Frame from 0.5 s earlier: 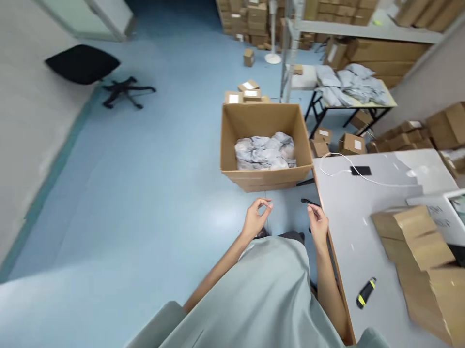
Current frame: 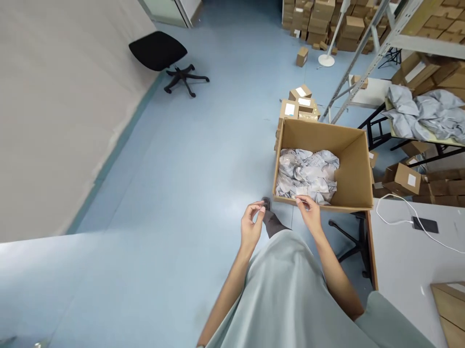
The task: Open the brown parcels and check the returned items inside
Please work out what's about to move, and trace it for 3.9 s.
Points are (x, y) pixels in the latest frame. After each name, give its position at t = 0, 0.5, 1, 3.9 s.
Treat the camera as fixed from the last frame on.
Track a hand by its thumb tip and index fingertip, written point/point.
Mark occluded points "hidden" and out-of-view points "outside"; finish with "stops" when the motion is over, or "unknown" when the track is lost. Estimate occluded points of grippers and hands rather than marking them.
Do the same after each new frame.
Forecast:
brown taped parcel with white and teal label: (289, 110) (289, 110) (289, 110) (284, 252)
left hand: (264, 208)/(261, 211) (235, 135)/(234, 139) (242, 89)/(242, 94) (302, 209)/(303, 216)
right hand: (297, 199)/(294, 199) (265, 126)/(265, 129) (261, 99)/(264, 105) (245, 280)/(253, 283)

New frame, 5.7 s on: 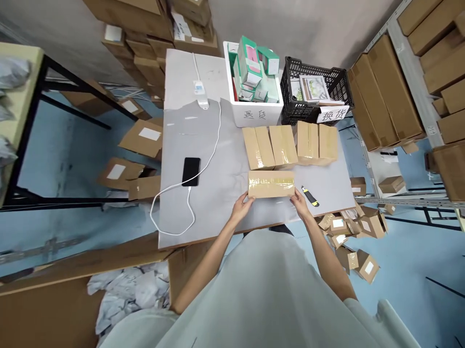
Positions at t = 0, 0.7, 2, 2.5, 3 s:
brown taped parcel with white and teal label: (271, 184) (270, 170) (284, 168) (271, 169) (254, 184)
right hand: (289, 195)/(287, 186) (290, 177)/(286, 169) (304, 177)/(299, 170) (290, 181)/(287, 172) (268, 204)/(273, 199)

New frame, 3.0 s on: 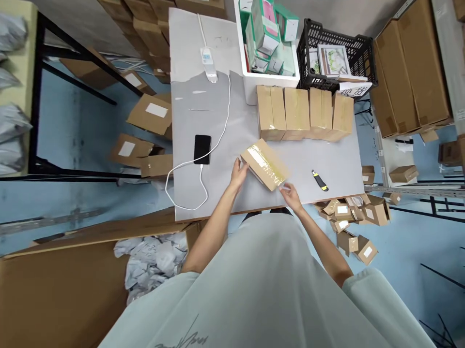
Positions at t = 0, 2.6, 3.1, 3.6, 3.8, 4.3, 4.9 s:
brown taped parcel with white and teal label: (264, 164) (280, 167) (286, 167) (277, 164) (291, 164) (296, 165) (295, 170)
left hand: (251, 162)/(243, 156) (271, 178)/(261, 172) (275, 181)/(268, 171) (281, 183)/(283, 177) (281, 182)/(283, 175) (282, 178)/(281, 171) (277, 177)/(274, 165)

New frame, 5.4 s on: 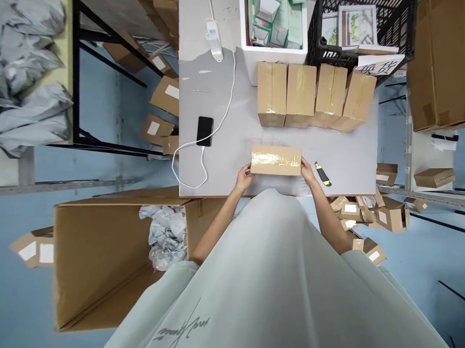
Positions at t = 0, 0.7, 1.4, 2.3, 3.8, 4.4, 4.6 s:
brown taped parcel with white and teal label: (276, 160) (276, 134) (276, 131) (275, 163) (274, 170) stops
yellow and black utility knife: (323, 174) (323, 174) hidden (319, 171) (226, 178) (223, 180) (236, 178)
left hand: (257, 174)/(255, 163) (261, 146)/(257, 139) (261, 145)/(257, 137) (257, 176)/(255, 169) (258, 178)/(258, 161) stops

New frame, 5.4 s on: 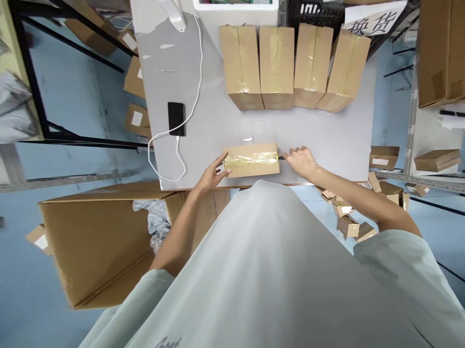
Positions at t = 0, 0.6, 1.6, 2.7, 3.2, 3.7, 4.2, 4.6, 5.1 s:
yellow and black utility knife: (283, 157) (287, 156) (294, 167) (285, 172) (285, 168) (284, 166) (285, 166) (287, 171) (296, 178)
left hand: (232, 170)/(227, 152) (266, 175)/(268, 150) (262, 159)/(266, 147) (263, 161)/(269, 142) (267, 164)/(265, 147) (268, 164)/(266, 148) (268, 164)/(266, 149) (267, 165)/(269, 152) (269, 166)/(271, 159)
right hand: (291, 159)/(287, 160) (290, 159)/(287, 157) (290, 166)/(288, 166) (282, 172)/(279, 170) (282, 169)/(277, 166) (281, 167)/(277, 164) (281, 167)/(278, 165) (283, 175)/(281, 173) (292, 180)/(290, 180)

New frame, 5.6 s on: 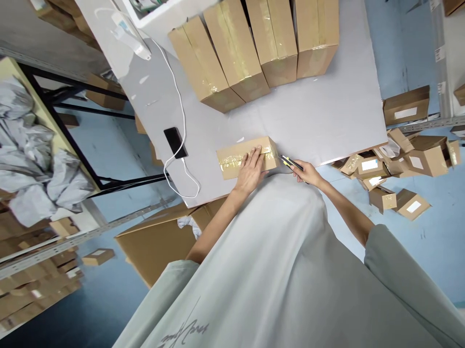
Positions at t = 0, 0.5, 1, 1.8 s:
brown taped parcel with white and teal label: (247, 158) (247, 161) (247, 162) (229, 148)
left hand: (270, 170)/(267, 154) (271, 173)/(266, 159) (272, 173)/(265, 161) (227, 128)/(217, 132)
right hand: (287, 167)/(287, 167) (285, 164)/(282, 161) (286, 164)/(282, 160) (293, 158)/(294, 162)

